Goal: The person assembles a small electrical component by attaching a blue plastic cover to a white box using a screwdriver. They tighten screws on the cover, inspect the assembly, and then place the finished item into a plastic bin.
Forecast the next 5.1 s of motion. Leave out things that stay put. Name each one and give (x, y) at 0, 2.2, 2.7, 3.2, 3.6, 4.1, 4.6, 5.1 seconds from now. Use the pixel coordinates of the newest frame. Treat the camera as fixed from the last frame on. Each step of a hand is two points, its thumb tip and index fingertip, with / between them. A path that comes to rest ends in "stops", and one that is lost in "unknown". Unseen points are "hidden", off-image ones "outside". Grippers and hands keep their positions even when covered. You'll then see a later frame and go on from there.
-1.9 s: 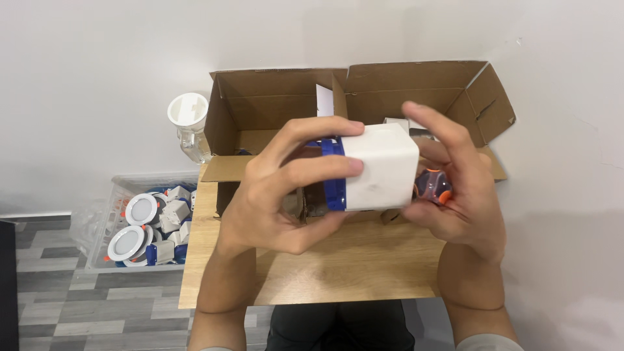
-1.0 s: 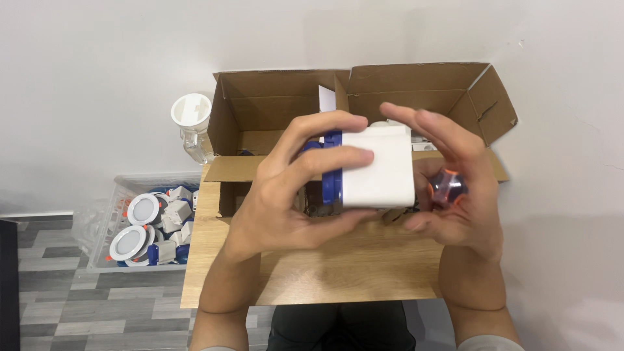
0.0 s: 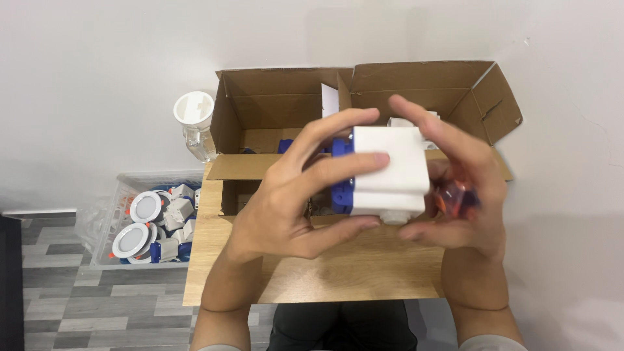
assembled white socket box with blue cover: (380, 173) (166, 230) hidden hidden hidden hidden hidden hidden
orange-handled screwdriver: (455, 200) hidden hidden (550, 221) (573, 216) (587, 219) (508, 205) (383, 250)
left hand: (377, 217)/(380, 159) (177, 211)/(161, 223) (138, 169)/(138, 167) (277, 118)/(269, 100) (293, 144)/(258, 133) (306, 152)/(271, 156) (252, 157)/(261, 156) (274, 140)/(277, 108)

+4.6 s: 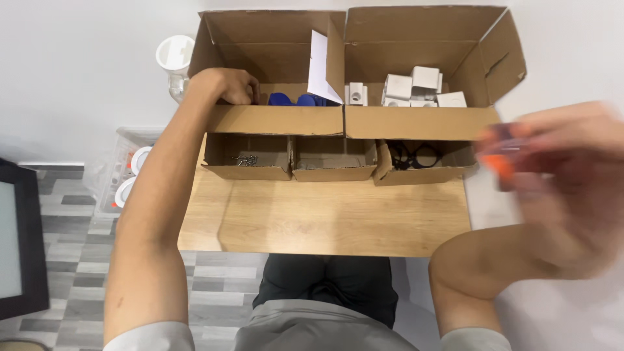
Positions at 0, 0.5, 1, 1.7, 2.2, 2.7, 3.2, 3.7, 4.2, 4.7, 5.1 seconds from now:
orange-handled screwdriver: (502, 156) (374, 203) (381, 197) (386, 198) stops
blue socket cover with black insert: hidden (254, 55) (290, 181) (331, 231) (335, 237) (335, 237) (331, 236) (330, 233) stops
black rubber gasket: hidden hidden hidden hidden hidden hidden (427, 188) (333, 251) (333, 241) (332, 224) (330, 224)
left hand: (245, 105)/(255, 105) (257, 76)/(259, 37) (280, 186)/(285, 159) (335, 256)/(333, 223) (333, 258)/(329, 226) (333, 257)/(330, 225) (336, 259)/(326, 226) (326, 251)/(325, 238) (323, 238)/(325, 237) (322, 224)/(325, 227) (322, 225)/(325, 226)
right hand: (521, 167)/(534, 147) (338, 217)/(328, 204) (346, 212)/(343, 205) (414, 161)/(415, 155) (399, 153)/(420, 151) (429, 152)/(426, 148) (443, 187)/(447, 182) (348, 254)/(350, 250) (344, 252)/(343, 251) (343, 230)/(340, 231) (342, 229)/(339, 229)

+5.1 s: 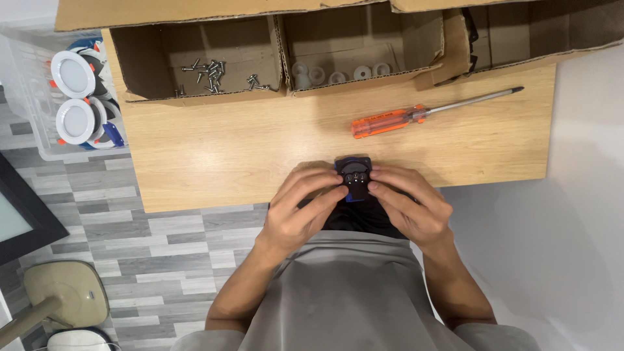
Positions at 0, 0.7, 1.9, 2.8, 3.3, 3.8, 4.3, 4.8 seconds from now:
blue socket cover with black insert: (355, 177) (355, 179) (356, 181) (353, 187) (356, 186) (345, 185) (311, 193) (287, 178)
black rubber gasket: (356, 179) (355, 178) (358, 185) (352, 199) (355, 196) (345, 194) (312, 201) (287, 183)
white plastic housing box: hidden hidden hidden hidden outside outside (408, 187) (360, 200)
left hand: (344, 186)/(350, 189) (343, 185)/(350, 187) (348, 203)/(348, 200) (361, 234)/(342, 179) (357, 223)/(344, 174) (348, 218)/(333, 175) (323, 232)/(297, 172) (295, 219)/(272, 156)
right hand: (371, 181)/(368, 183) (370, 179)/(366, 181) (380, 194)/(372, 193) outside outside outside (380, 211)/(412, 152) (347, 218)/(369, 173)

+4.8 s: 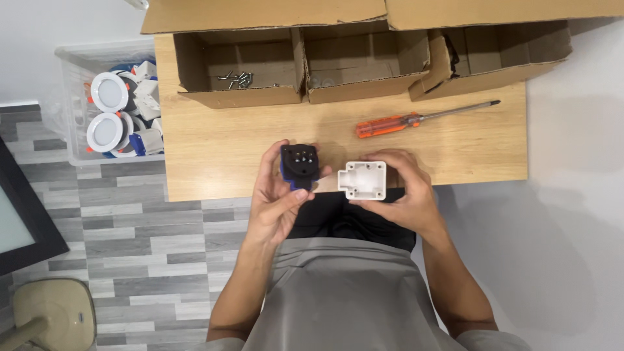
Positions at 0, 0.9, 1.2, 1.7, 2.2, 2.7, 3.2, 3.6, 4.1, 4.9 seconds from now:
blue socket cover with black insert: (299, 166) (359, 177) stops
left hand: (306, 195)/(289, 141) (362, 194)/(368, 158) (361, 194)/(370, 157) (362, 196)/(371, 157) (372, 192)/(374, 157) (372, 189)/(372, 161) (353, 187)/(370, 155) (356, 193)/(371, 155) (364, 201)/(370, 158) (341, 105)/(345, 88)
right hand: (352, 198)/(371, 156) (348, 196)/(362, 155) (348, 195)/(363, 153) (350, 193)/(364, 154) (349, 193)/(366, 153) (350, 190)/(367, 152) (352, 192)/(361, 161) (353, 192)/(358, 167) (358, 192)/(360, 166) (373, 113)/(369, 84)

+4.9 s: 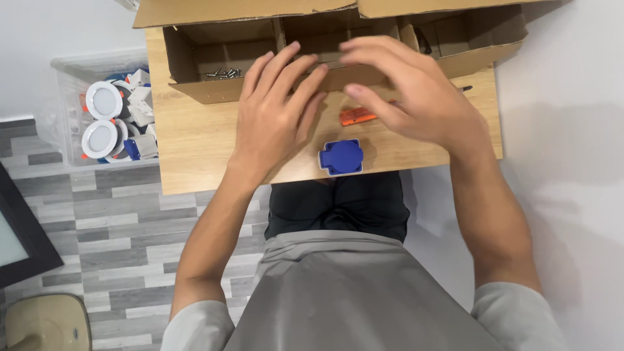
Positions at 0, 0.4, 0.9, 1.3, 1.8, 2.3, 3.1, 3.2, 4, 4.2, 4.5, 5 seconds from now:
blue socket cover with black insert: (342, 157) (342, 157) (342, 157) (342, 157) (342, 157) (341, 161) (320, 161) (321, 162) (330, 165) (331, 166) (335, 178) (340, 184)
white plastic housing box: (341, 160) (341, 160) (341, 160) (341, 160) (341, 160) (342, 164) (321, 161) (322, 161) (331, 163) (332, 165) (339, 172) (347, 172)
small white cable grommet: hidden hidden hidden hidden (341, 59) (409, 150) (361, 181) (358, 180) (352, 176) (354, 176) (361, 182) (369, 180)
left hand: (321, 88)/(323, 71) (318, 88)/(321, 82) (322, 101)/(323, 105) (319, 101)/(324, 103) (316, 100)/(325, 92) (343, 170)/(360, 168) (339, 186)/(331, 152) (339, 181)/(335, 155) (348, 182)/(350, 158) (350, 185)/(350, 161) (359, 193)/(356, 173) (361, 195)/(362, 183)
right hand: (348, 91)/(343, 65) (318, 63)/(315, 63) (312, 85)/(304, 75) (314, 78)/(308, 83) (341, 69)/(342, 51) (410, 159)/(417, 144) (359, 188)/(365, 176) (357, 188)/(362, 177) (352, 181)/(354, 173) (352, 181)/(354, 173) (361, 183)/(360, 179) (372, 184)/(372, 176)

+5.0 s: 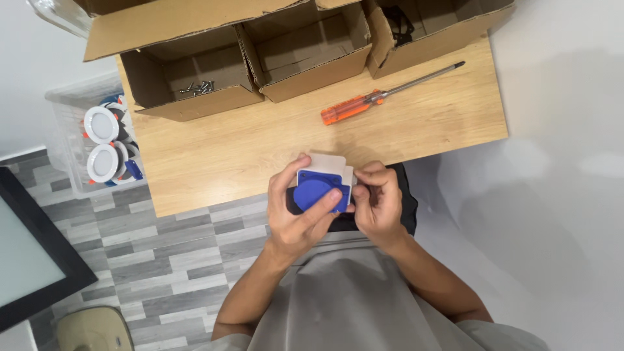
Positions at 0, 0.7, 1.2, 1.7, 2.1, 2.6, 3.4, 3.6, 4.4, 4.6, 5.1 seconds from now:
orange-handled screwdriver: (387, 94) (386, 93) (457, 126) (425, 129) (362, 105) (353, 99) (420, 71) (445, 106) (460, 161) (462, 164) (425, 114)
blue socket cover with black insert: (320, 192) (314, 150) (318, 152) (303, 156) (295, 143) (296, 143) (313, 162) stops
white plastic housing box: (327, 177) (317, 150) (319, 150) (301, 155) (296, 144) (298, 147) (314, 163) stops
small white cable grommet: (355, 181) (340, 150) hidden hidden hidden hidden hidden hidden hidden hidden hidden
small metal screw: hidden hidden hidden hidden hidden hidden (246, 79) (255, 116) (263, 190) (272, 193) (302, 179)
left hand: (343, 201)/(340, 190) (340, 165)/(327, 139) (332, 162)/(322, 138) (314, 143)/(304, 146) (299, 137)/(307, 130) (303, 137)/(305, 126) (250, 160)/(239, 142) (240, 147)/(218, 131) (271, 189)/(262, 186) (280, 188)/(272, 188) (323, 174)/(303, 161)
right hand: (358, 186)/(358, 176) (348, 111)/(346, 95) (484, 78)/(496, 84) (443, 132)/(443, 121) (358, 72)/(351, 72) (345, 67)/(339, 53) (471, 57)/(445, 55) (537, 119)/(496, 96) (572, 224)/(521, 173) (573, 227)/(529, 168) (485, 103)/(512, 47)

